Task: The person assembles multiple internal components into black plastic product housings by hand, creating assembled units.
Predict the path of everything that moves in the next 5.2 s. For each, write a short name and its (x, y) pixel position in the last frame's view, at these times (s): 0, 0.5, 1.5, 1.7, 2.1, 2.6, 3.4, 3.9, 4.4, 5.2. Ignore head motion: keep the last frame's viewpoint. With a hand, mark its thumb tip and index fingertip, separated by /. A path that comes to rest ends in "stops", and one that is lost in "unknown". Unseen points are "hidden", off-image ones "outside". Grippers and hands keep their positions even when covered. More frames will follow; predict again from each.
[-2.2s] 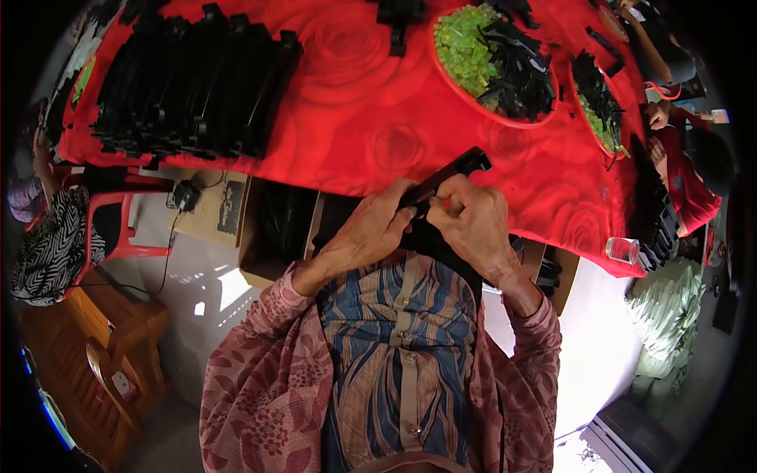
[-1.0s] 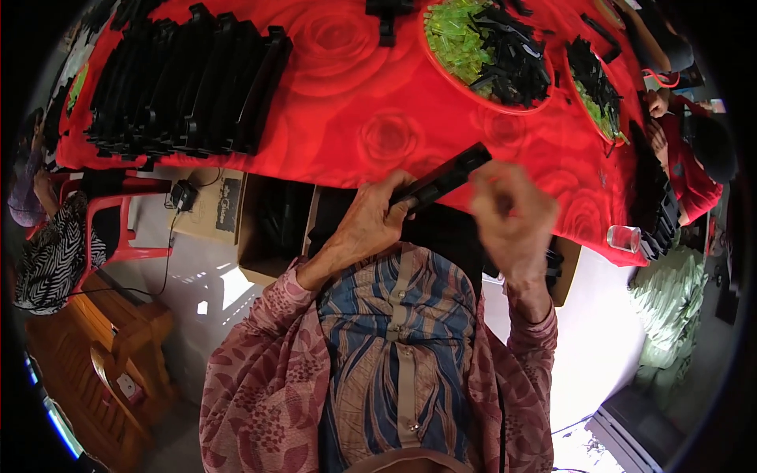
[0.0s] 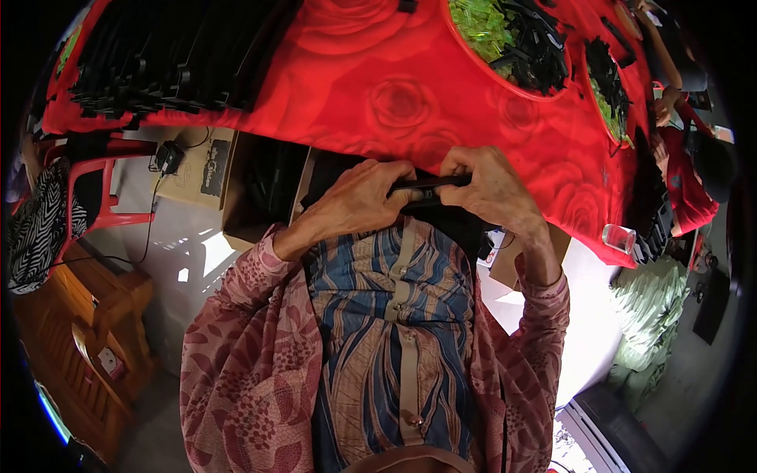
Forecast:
long black plastic housing: (426, 186) (423, 183) (440, 167) (444, 162) (435, 166) (436, 170) (416, 200) (406, 207) (402, 218) (408, 138)
left hand: (405, 194)/(405, 185) (405, 192)/(401, 180) (421, 184)/(423, 181) (425, 176)/(428, 169) (422, 177)/(425, 174) (415, 176)/(419, 172) (399, 208)/(406, 198) (387, 211)/(397, 203) (380, 223)/(389, 213) (412, 152)/(420, 143)
right hand: (444, 193)/(453, 182) (440, 192)/(451, 182) (450, 167)/(452, 147) (451, 154)/(464, 112) (443, 153)/(462, 112) (443, 160)/(457, 141) (437, 211)/(437, 197) (425, 217)/(426, 207) (410, 231)/(412, 214) (409, 207)/(428, 173)

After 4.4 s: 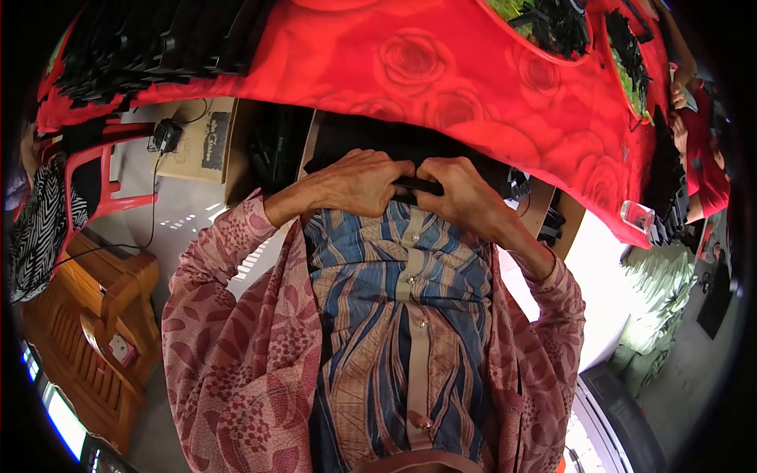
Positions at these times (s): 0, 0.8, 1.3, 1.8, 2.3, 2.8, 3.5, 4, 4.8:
long black plastic housing: (414, 184) (421, 97) (432, 94) (419, 101) (416, 100) (447, 97) (436, 116) (445, 130) (443, 132)
left hand: (391, 190)/(400, 179) (426, 111)/(433, 102) (436, 113)/(399, 54) (427, 109)/(405, 80) (425, 105)/(400, 81) (446, 122)/(430, 75) (414, 89)/(445, 101) (437, 110)/(450, 116) (434, 113)/(447, 116)
right hand: (423, 198)/(425, 180) (423, 172)/(443, 135) (442, 152)/(448, 131) (451, 149)/(452, 140) (454, 140)/(458, 143) (442, 140)/(452, 126) (451, 143)/(463, 132) (467, 136)/(489, 94) (470, 135)/(483, 97)

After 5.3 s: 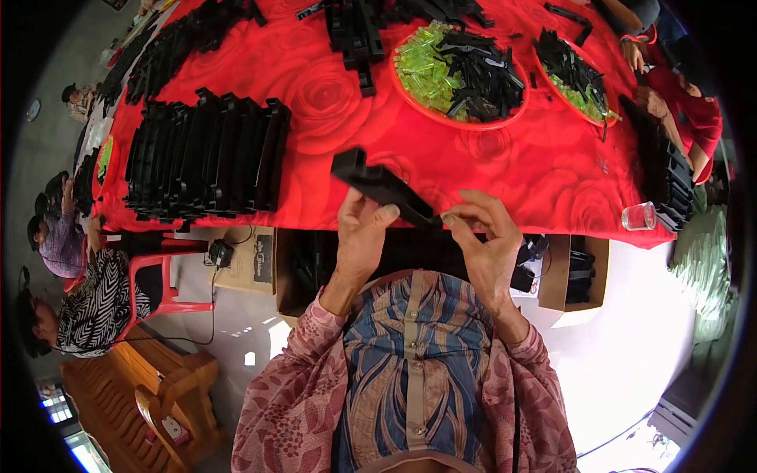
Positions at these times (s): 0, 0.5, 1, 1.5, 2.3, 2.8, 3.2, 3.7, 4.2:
long black plastic housing: (386, 189) (417, 227) (430, 232) (430, 232) (434, 233) (282, 194) (283, 269) (317, 259) hidden
left hand: (395, 210)/(382, 177) (417, 249)/(407, 216) (433, 273)/(424, 235) (430, 256)/(421, 228) (436, 257)/(428, 225) (281, 202)/(268, 179) (276, 274)/(292, 245) (328, 269)/(324, 270) (359, 59)/(357, 51)
right hand: (452, 219)/(463, 195) (450, 209)/(464, 182) (450, 215)/(459, 181) (450, 216)/(459, 181) (461, 216)/(472, 183) (493, 182)/(496, 167) (474, 188)/(474, 177) (463, 196)/(463, 186) (458, 199)/(459, 191)

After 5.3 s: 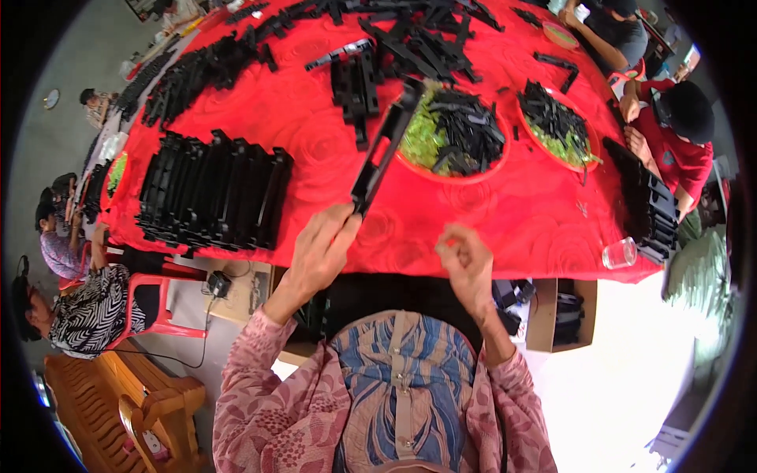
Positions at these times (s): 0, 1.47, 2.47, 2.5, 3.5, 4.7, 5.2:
long black plastic housing: (384, 150) (404, 324) (377, 267) (378, 268) (387, 252) (396, 251) (398, 251)
left hand: (346, 232)/(354, 215) (397, 314)/(417, 303) (365, 270)/(380, 257) (367, 270)/(382, 257) (373, 257)/(385, 252) (401, 278)/(394, 258) (395, 276)/(392, 263)
right hand: (440, 249)/(445, 232) (400, 247)/(397, 235) (424, 129)/(405, 115) (425, 128)/(405, 115) (398, 242)/(399, 235) (401, 263)/(404, 256) (404, 262)/(404, 257)

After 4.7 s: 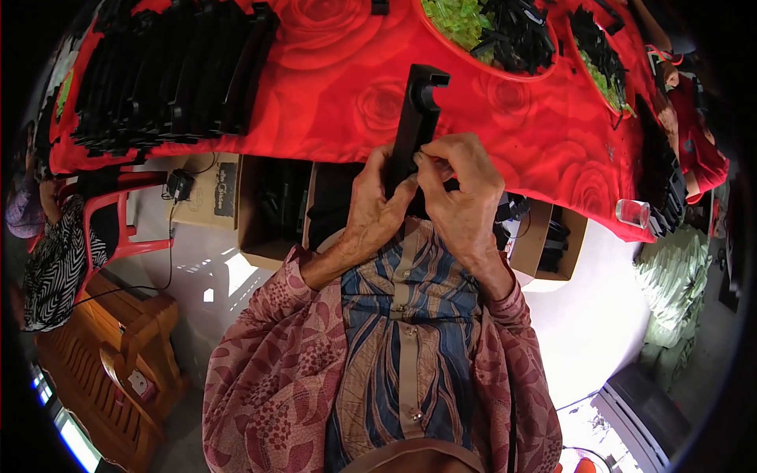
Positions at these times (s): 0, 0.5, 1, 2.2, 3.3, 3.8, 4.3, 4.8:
long black plastic housing: (409, 142) (412, 142) (413, 146) (410, 153) (410, 202) (409, 202) (398, 210) (401, 220)
left hand: (415, 177)/(405, 150) (408, 174)/(403, 156) (410, 178)/(403, 163) (400, 179)/(399, 169) (390, 215)/(395, 202) (375, 218)/(389, 191) (369, 226)/(401, 186) (363, 234)/(392, 200)
right hand: (425, 159)/(431, 151) (426, 159)/(429, 152) (426, 164)/(428, 150) (450, 171)/(482, 139) (428, 171)/(433, 171) (445, 184)/(448, 186) (403, 236)/(413, 215) (399, 234)/(408, 209)

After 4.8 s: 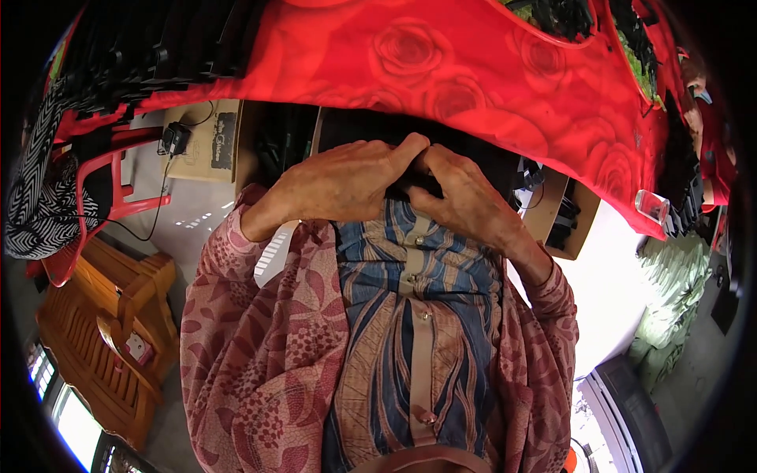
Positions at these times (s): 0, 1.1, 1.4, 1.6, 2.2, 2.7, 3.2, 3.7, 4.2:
long black plastic housing: (416, 177) (426, 170) (418, 177) (430, 173) (418, 139) (389, 109) (411, 99) (442, 84) (434, 100)
small flat black plastic strip: hidden hidden hidden hidden hidden (521, 6) (560, 19) (483, 110) (473, 122)
left hand: (373, 190)/(408, 155) (403, 178)/(398, 161) (404, 178)/(417, 157) (405, 182)/(423, 156) (416, 136)/(426, 136) (384, 103)/(399, 108) (421, 101)/(420, 100) (468, 97)/(450, 76) (460, 125)/(448, 91)
right hand: (414, 193)/(425, 167) (459, 141)/(470, 145) (448, 146)/(457, 151) (446, 143)/(454, 152) (532, 43)/(531, 35) (541, 5)/outside (565, 23)/(565, 14) (510, 105)/(505, 90) (489, 120)/(489, 110)

